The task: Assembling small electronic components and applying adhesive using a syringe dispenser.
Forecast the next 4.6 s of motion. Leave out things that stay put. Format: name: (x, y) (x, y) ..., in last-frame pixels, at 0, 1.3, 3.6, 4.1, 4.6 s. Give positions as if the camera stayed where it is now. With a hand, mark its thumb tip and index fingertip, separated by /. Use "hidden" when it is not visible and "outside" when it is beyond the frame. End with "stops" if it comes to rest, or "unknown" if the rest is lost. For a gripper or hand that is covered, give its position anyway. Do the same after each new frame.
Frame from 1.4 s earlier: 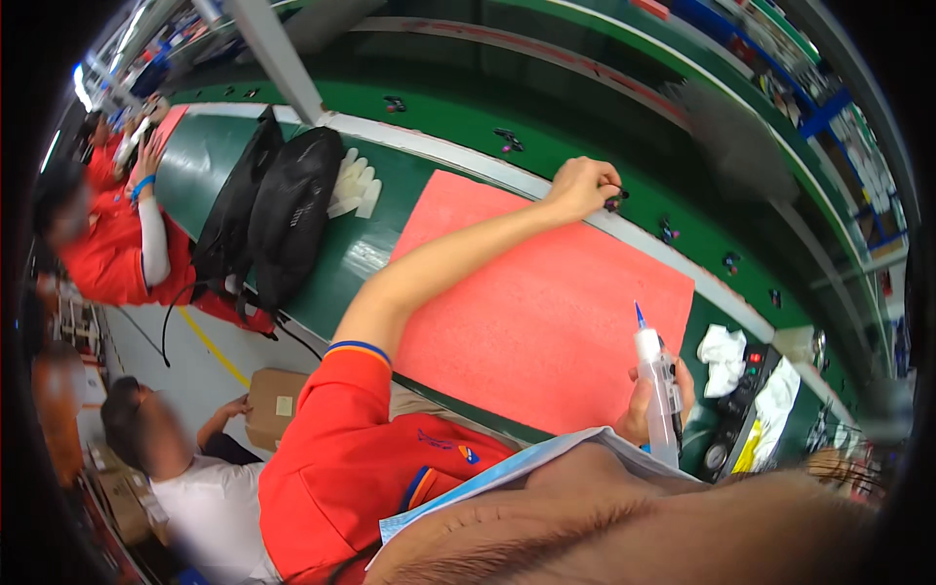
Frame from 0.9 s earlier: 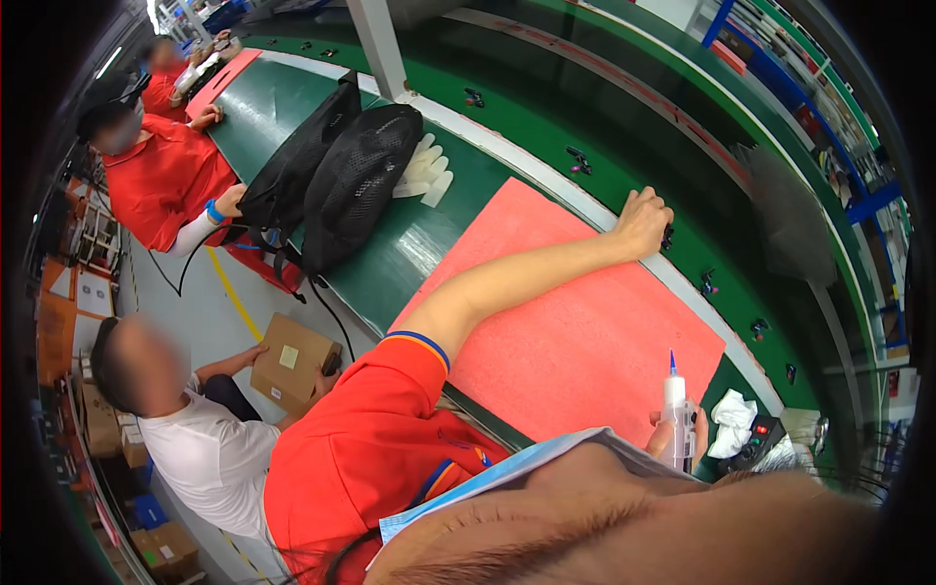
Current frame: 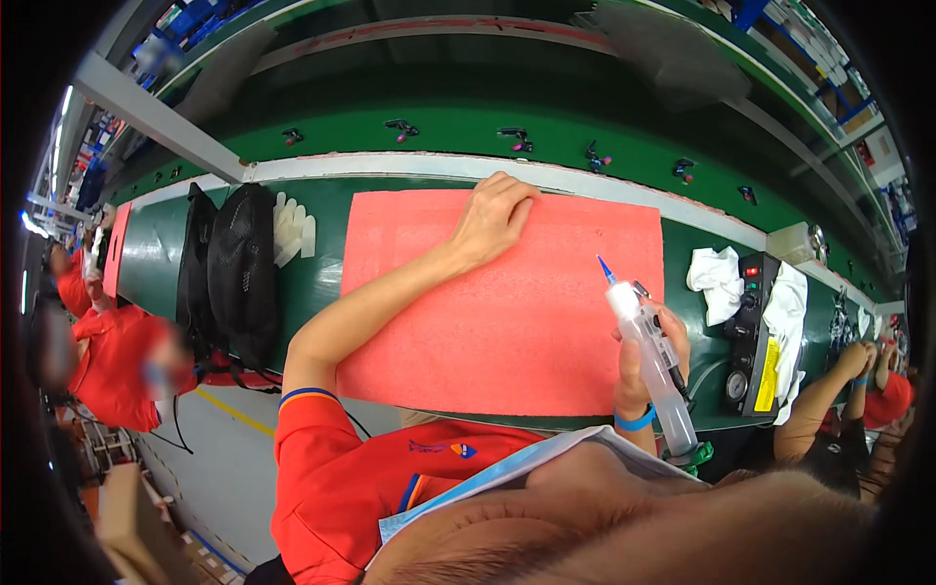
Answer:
glue syringe with blue tip: (652, 366) (649, 365) (631, 367) stops
black earbud assembly: (595, 155) (580, 156) hidden (568, 284) (568, 285)
left hand: (525, 200)/(532, 192) (574, 140)/(570, 139) unknown
right hand: (625, 339)/(659, 313) (613, 349)/(657, 320) (591, 332)/(618, 305) stops

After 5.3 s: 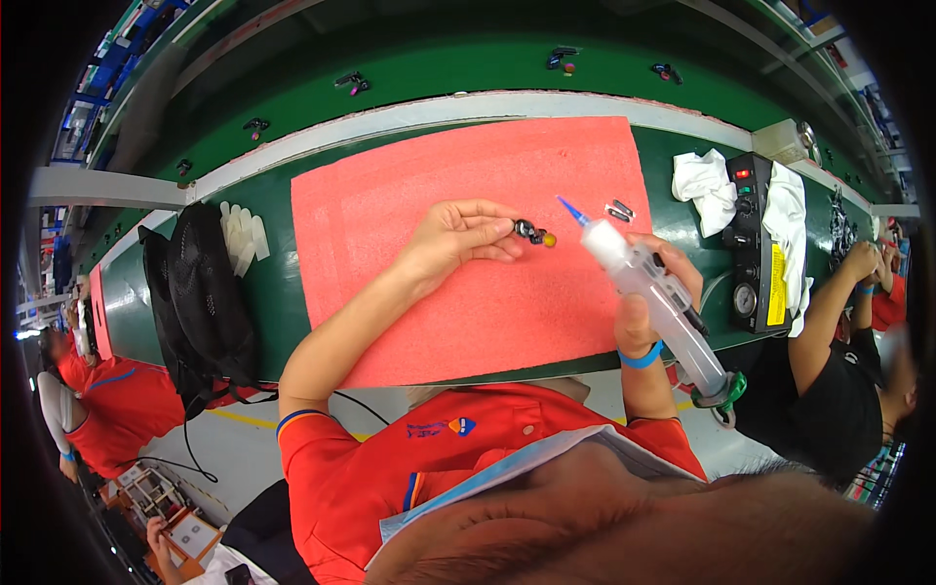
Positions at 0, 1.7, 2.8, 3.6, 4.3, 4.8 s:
glue syringe with blue tip: (655, 307) (633, 301) (653, 307) (657, 307) stops
black earbud assembly: (531, 231) (513, 232) (508, 225) (510, 225) (462, 85) (414, 82)
left hand: (506, 223)/(516, 218) (510, 222)/(513, 214) (503, 215)/(497, 201) (502, 217)/(497, 203) (441, 86)/(431, 81) (455, 47)/(462, 36)
right hand: (619, 302)/(658, 246) (576, 271)/(605, 237) (613, 289)/(658, 243) unknown

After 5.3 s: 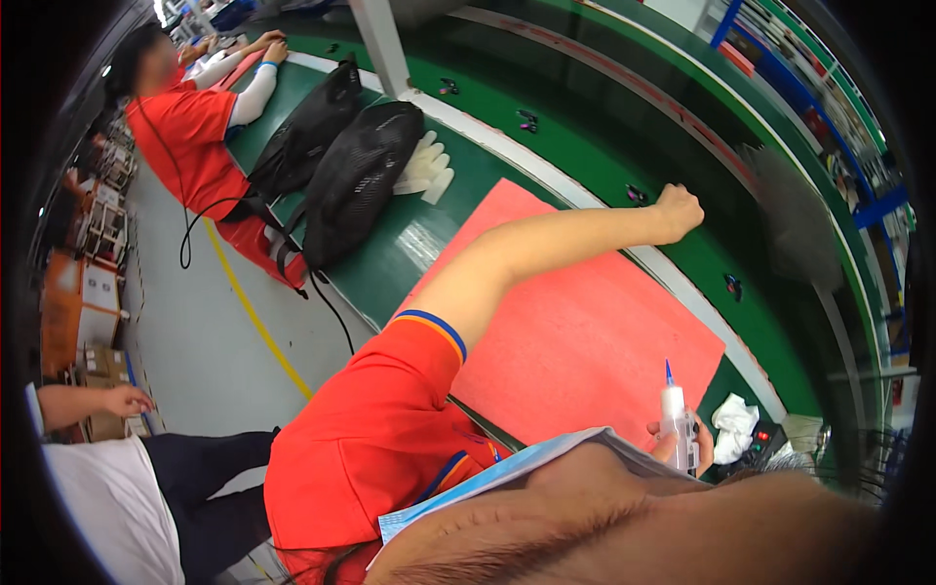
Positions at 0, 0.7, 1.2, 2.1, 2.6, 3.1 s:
glue syringe with blue tip: (677, 430) (671, 460) (652, 460) (645, 456) (650, 457) (654, 457)
black earbud assembly: (697, 279) (660, 317) (658, 356) (655, 357) (652, 357) (646, 358)
left hand: (676, 223)/(679, 220) (633, 302)/(622, 303) (600, 358)/(599, 354) stops
right hand: (672, 435)/(704, 427) (661, 437)/(699, 424) (631, 427)/(669, 416) (623, 414)/(658, 406) (627, 415)/(659, 407) (630, 418)/(665, 410)

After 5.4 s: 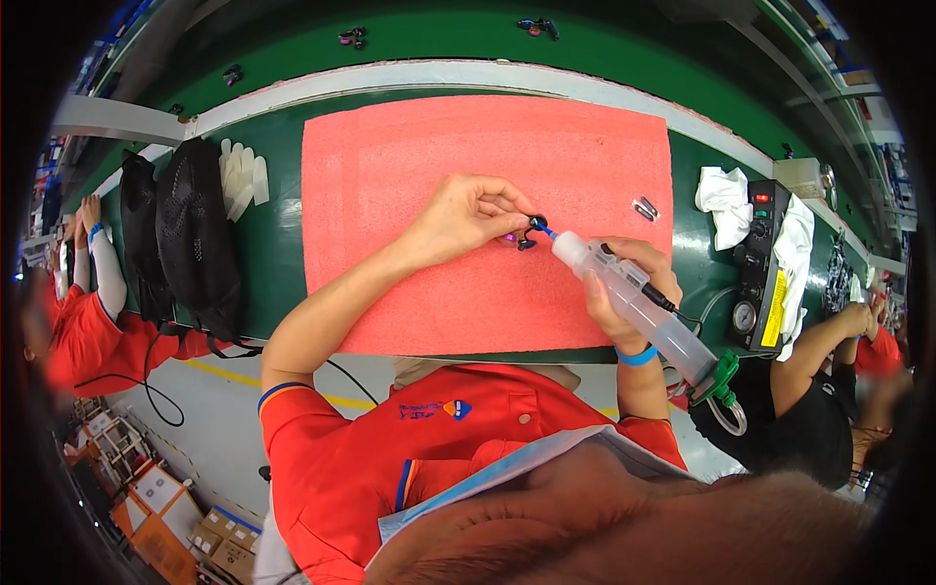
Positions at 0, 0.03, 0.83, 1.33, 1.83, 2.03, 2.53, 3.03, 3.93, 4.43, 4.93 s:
glue syringe with blue tip: (638, 304) (638, 305) (659, 307) (654, 306) (670, 309) (659, 299) (664, 302) (664, 312) (643, 305) stops
black earbud assembly: (531, 230) (531, 229) (522, 215) (521, 214) (603, 89) (589, 52) (580, 43) stops
black earbud assembly: (538, 26) (538, 26) (538, 26) (538, 26) (538, 26) (538, 26) (551, 100) (560, 183) hidden hidden (574, 215)
left hand: (523, 222)/(529, 212) (523, 222)/(529, 212) (513, 208)/(519, 183) (512, 206)/(517, 181) (567, 77)/(569, 65) (558, 44)/(564, 36) (483, 30)/(496, 27) (512, 150)/(505, 145) unknown
right hand: (586, 272)/(615, 243) (586, 271)/(615, 243) (621, 287)/(668, 245) (618, 277)/(665, 241) (633, 273)/(676, 250) (622, 270)/(665, 246) (623, 262)/(667, 240) (621, 274)/(666, 249) (591, 264)/(627, 237) unknown

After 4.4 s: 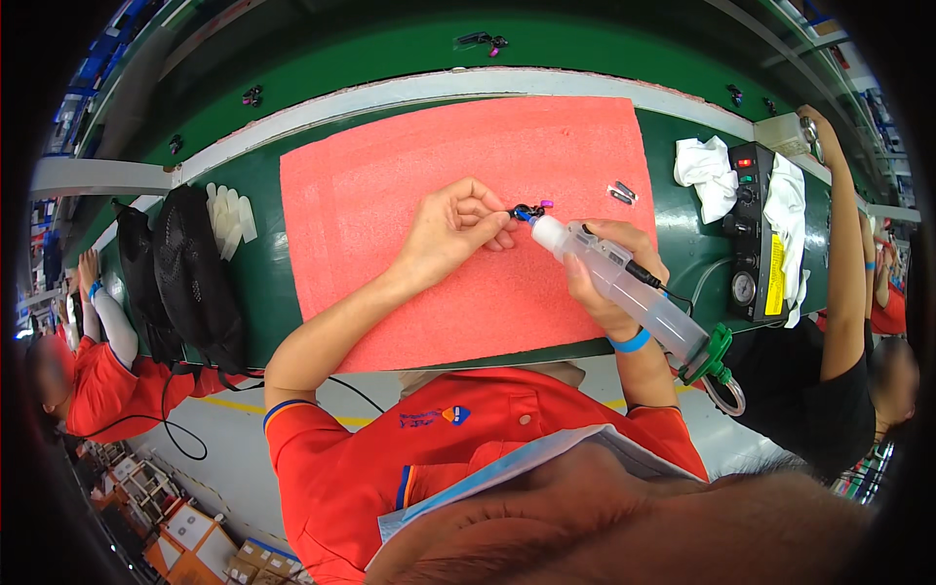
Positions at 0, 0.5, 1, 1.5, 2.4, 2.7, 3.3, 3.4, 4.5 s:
glue syringe with blue tip: (627, 289) (627, 286) (652, 303) (639, 298) (627, 291) (631, 289) (639, 294) (641, 291) (673, 285)
black earbud assembly: hidden (526, 213) (519, 204) (506, 218) (513, 227) (515, 224) (507, 209) (510, 208) (521, 123)

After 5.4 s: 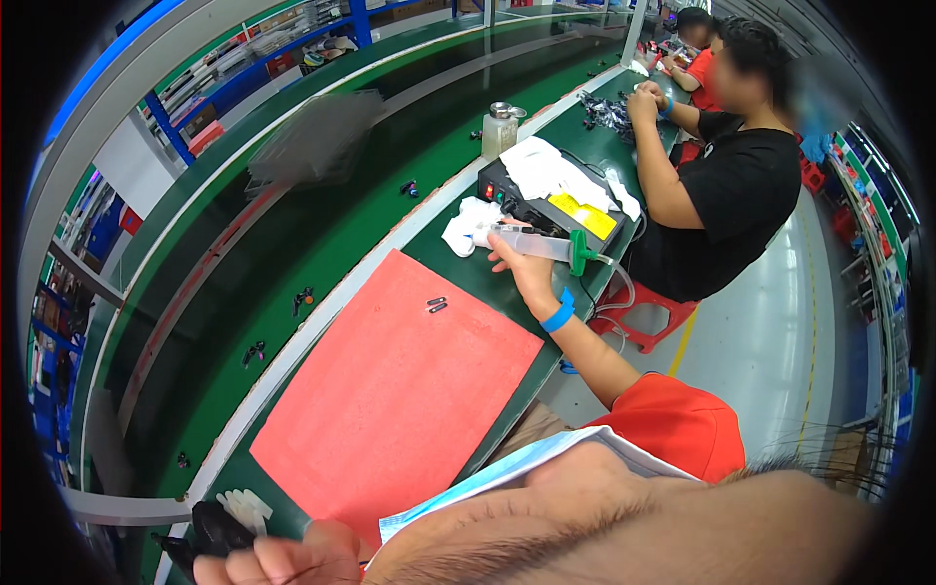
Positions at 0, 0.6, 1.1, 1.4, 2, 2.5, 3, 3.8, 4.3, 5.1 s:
glue syringe with blue tip: (532, 244) (527, 253) (514, 266) stops
black earbud assembly: hidden hidden hidden hidden hidden hidden (463, 305) (402, 377) stops
small dark oblong cover: (437, 309) (437, 309) (437, 309) (437, 309) (437, 309) (437, 309) (437, 309) (437, 309) (443, 299) (403, 355)
left hand: (265, 490)/(288, 471) (256, 536)/(264, 513) (261, 511)/(265, 486) (277, 479)/(280, 453) (371, 393)/(361, 379) (378, 400)/(374, 392) (412, 393)/(411, 387) (390, 390)/(374, 379) (395, 376)/(386, 365) (389, 352)/(385, 344)
right hand: (494, 238)/(501, 221) (487, 234)/(466, 251) (584, 181)/(560, 210) (607, 97)/(615, 95) (580, 137)/(588, 127) (590, 122)/(593, 120) (481, 300)/(473, 289) (453, 297)/(447, 286) (453, 296)/(446, 286) (410, 358)/(410, 360)

